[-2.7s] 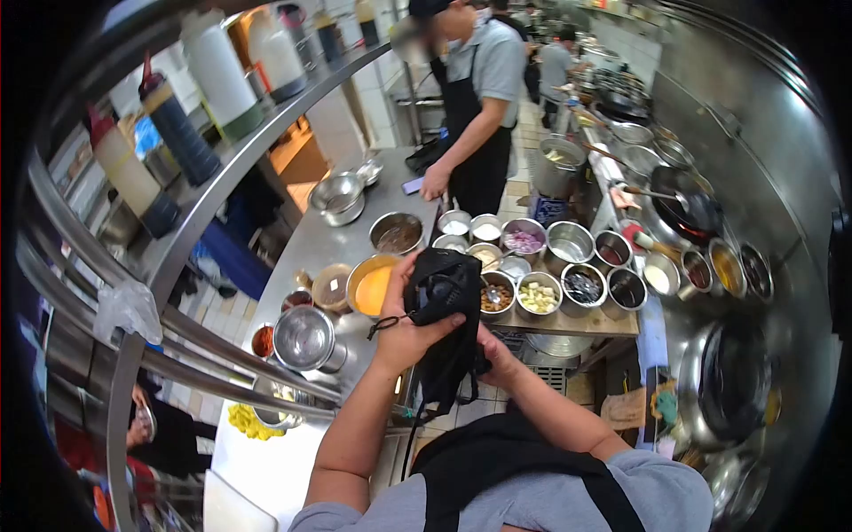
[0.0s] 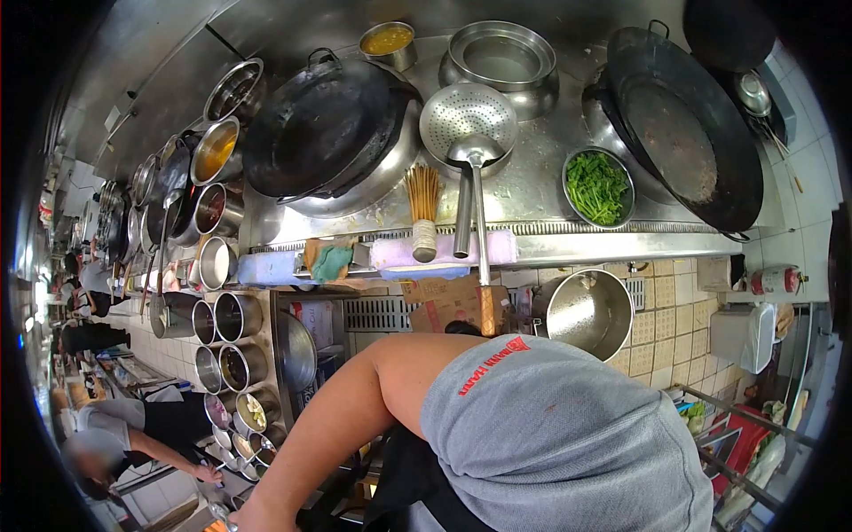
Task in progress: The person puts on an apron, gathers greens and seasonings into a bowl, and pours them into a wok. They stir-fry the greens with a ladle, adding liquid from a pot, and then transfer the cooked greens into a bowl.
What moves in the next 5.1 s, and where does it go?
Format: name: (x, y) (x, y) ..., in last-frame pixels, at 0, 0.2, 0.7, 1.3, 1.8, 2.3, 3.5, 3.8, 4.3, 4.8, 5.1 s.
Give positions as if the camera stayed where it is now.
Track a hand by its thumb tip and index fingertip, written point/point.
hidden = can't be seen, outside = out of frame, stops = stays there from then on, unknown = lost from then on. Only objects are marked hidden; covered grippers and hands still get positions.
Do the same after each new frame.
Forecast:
black waist pouch with strap: hidden hidden (291, 527) outside outside outside hidden hidden (281, 485) (455, 442) (423, 392)

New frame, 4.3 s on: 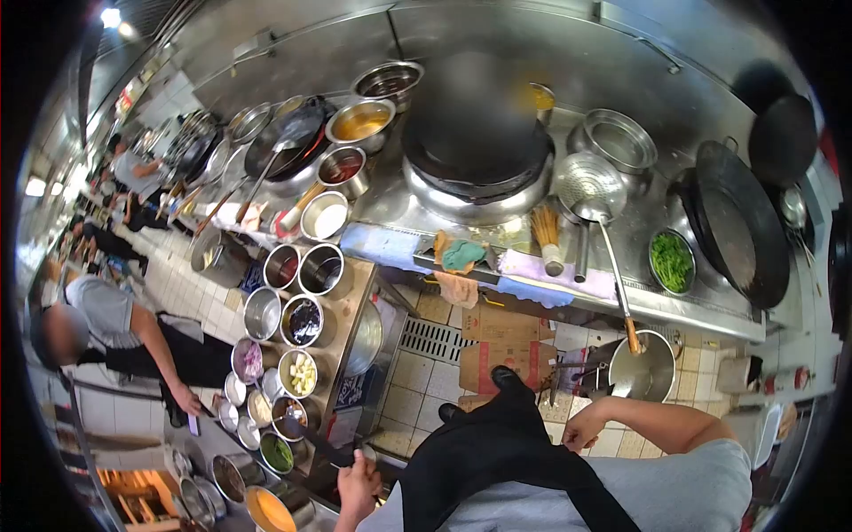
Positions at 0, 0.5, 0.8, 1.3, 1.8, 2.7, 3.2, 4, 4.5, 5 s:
black waist pouch with strap: (333, 452) (590, 404) (558, 365) (515, 334) (459, 345) (554, 366) (468, 340) (462, 319) hidden hidden
long steel ladle with wooden handle: (614, 269) (614, 269) (614, 269) (614, 269) (614, 269) (614, 269) (614, 269) (614, 269) (613, 271) (590, 165)
left hand: (357, 450)/(364, 472) (363, 427)/(359, 445) (392, 387)/(392, 390) (464, 361)/(467, 366) (450, 350)/(453, 357) (349, 269)/(370, 278) (455, 306)/(470, 329) (468, 326)/(471, 335) (436, 268)/(433, 251) (477, 198)/(473, 182)
right hand: (570, 459)/(582, 451) (605, 351)/(609, 351) (551, 309)/(554, 309) (433, 329)/(440, 319) (491, 380)/(496, 369) (575, 332)/(573, 325) (482, 346)/(475, 348) (461, 345)/(457, 335) (621, 345)/(635, 339) (580, 225)/(588, 214)

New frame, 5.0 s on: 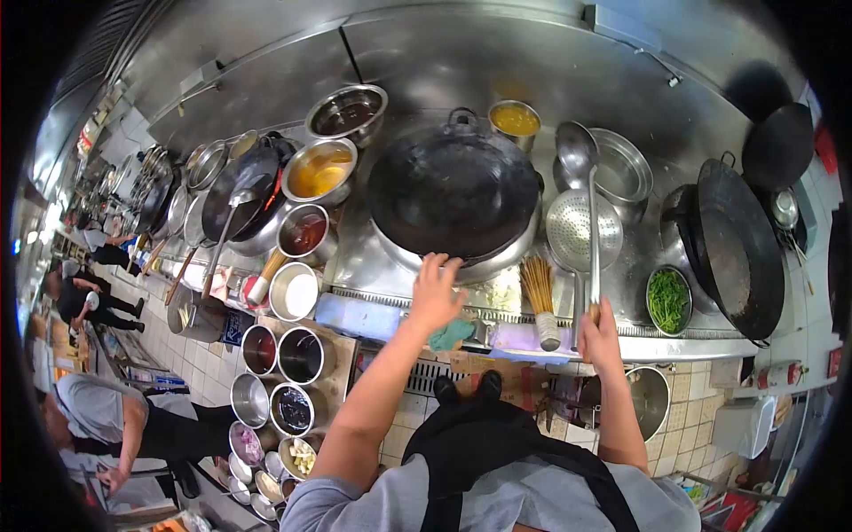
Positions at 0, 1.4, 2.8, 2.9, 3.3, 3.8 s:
long steel ladle with wooden handle: (592, 226) (353, 176) (462, 222) (485, 239) stops
left hand: (464, 287)/(457, 268) (389, 427)/(392, 428) outside/(379, 531) outside outside outside
right hand: (583, 317)/(591, 297) (358, 199)/(362, 201) (478, 279)/(473, 258) (427, 351)/(420, 346) (481, 374)/(485, 363) (380, 453)/(387, 446)

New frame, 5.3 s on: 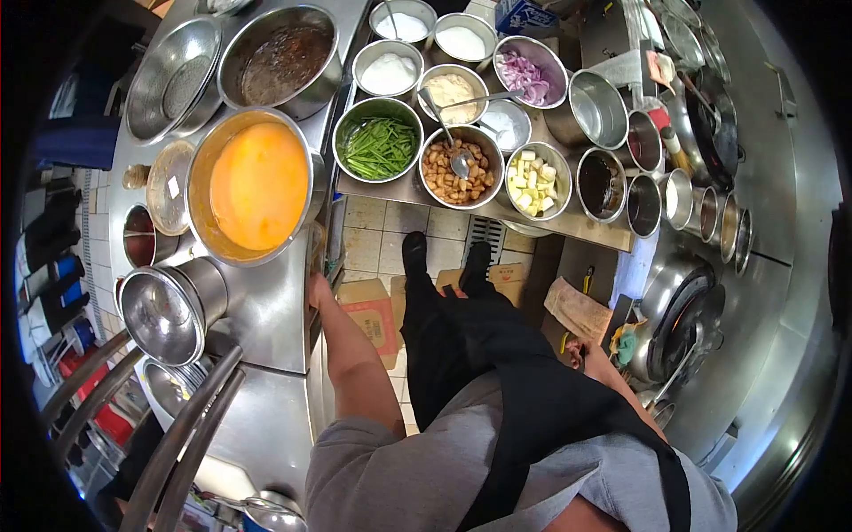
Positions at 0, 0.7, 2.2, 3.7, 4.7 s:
round steel bowl: (582, 475) (582, 475) (582, 475) (547, 329) (377, 313)
chopped leafy greens: (583, 475) (583, 475) (583, 475) (546, 334) (381, 316)
metal serving spoon: (450, 144) (450, 144) (450, 144) (450, 144) (482, 172)
left hand: (312, 266)/(314, 276) (320, 264)/(311, 268) (389, 286)/(389, 277) (513, 369)/(509, 348) (370, 379)/(378, 361)
right hand: (574, 353)/(570, 351) (567, 365)/(564, 365) (540, 424)/(530, 423) (610, 376)/(604, 363) (505, 161)/(492, 168)

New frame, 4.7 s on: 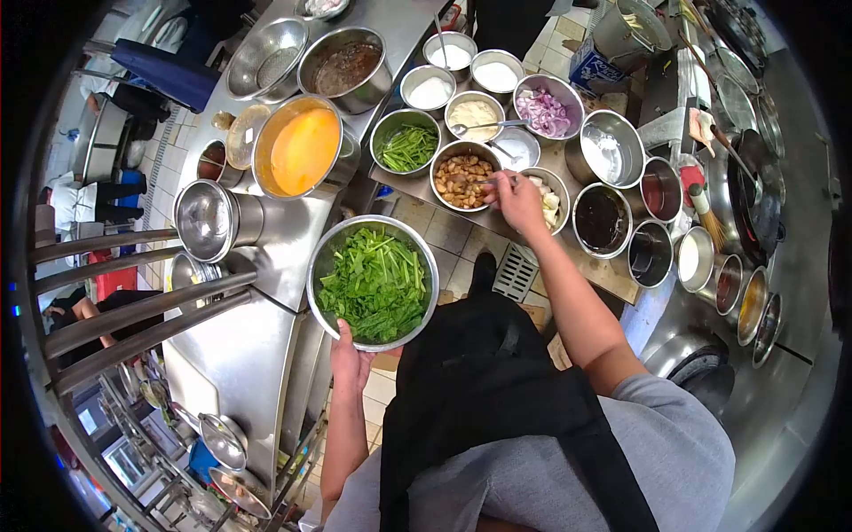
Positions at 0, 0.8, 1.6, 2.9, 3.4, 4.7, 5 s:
long steel ladle with wooden handle: (654, 451) (654, 451) (654, 451) (654, 451) (654, 451) (657, 456) (663, 517)
round steel bowl: (373, 283) (387, 249) (373, 271) (392, 227) (382, 229) (682, 455) (712, 432)
chopped leafy greens: (374, 286) (392, 245) (374, 271) (391, 218) (405, 207) (654, 342) (699, 380)
metal serving spoon: (485, 184) (458, 192) (498, 197) (498, 197) (498, 197) hidden hidden
slim metal spoon: (485, 125) (485, 125) (471, 123) (488, 122) (506, 136) hidden hidden
left hand: (337, 320)/(354, 315) (351, 272)/(365, 273) (331, 303)/(348, 298) (337, 240)/(355, 240) (342, 223)/(366, 230) (646, 384)/(658, 365) (726, 384)/(720, 380)
right hand: (501, 174)/(491, 181) (510, 200)/(491, 199) (478, 116)/(480, 116) (537, 126)/(524, 125) (541, 135)/(532, 135) (613, 468)/(626, 469) outside

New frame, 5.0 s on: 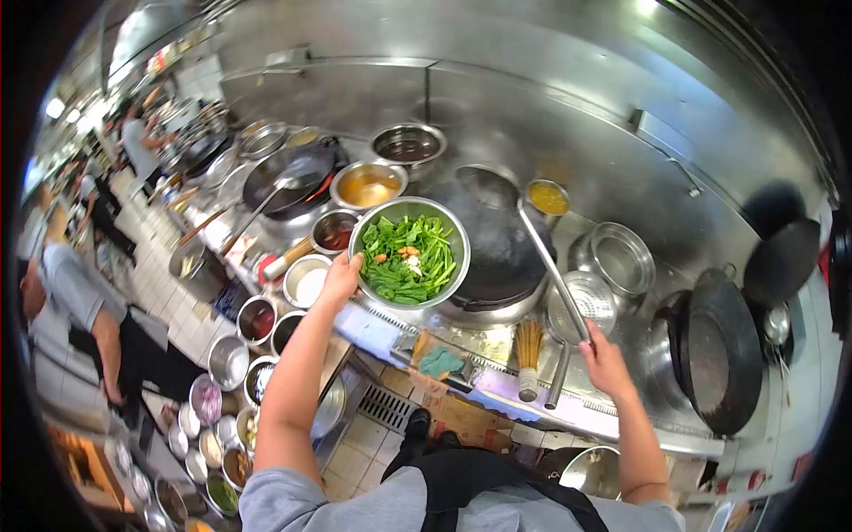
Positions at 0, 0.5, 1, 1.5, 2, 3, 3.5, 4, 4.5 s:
long steel ladle with wooden handle: (549, 263) (546, 260) (541, 254) (578, 283) (553, 312) (534, 294) (616, 506) (583, 501) (595, 499)
round steel bowl: (410, 253) (477, 216) (476, 168) (474, 154) (368, 332) hidden hidden hidden hidden
chopped leafy greens: (407, 258) (473, 227) (475, 241) (479, 255) stops
left hand: (361, 254)/(367, 257) (437, 205)/(443, 205) (444, 173)/(480, 157) (443, 186)/(476, 162) (322, 356)/(312, 338) (349, 449)/(365, 452) (462, 292)/(458, 290) (465, 292)/(454, 294) (461, 299)/(461, 297)
right hand: (582, 348)/(586, 320) (571, 335)/(577, 316) (551, 319)/(555, 306) (589, 358)/(599, 327) (564, 345)/(556, 338) (534, 334)/(538, 312) (574, 523)/(592, 521) (545, 511)/(545, 513) outside/(556, 531)

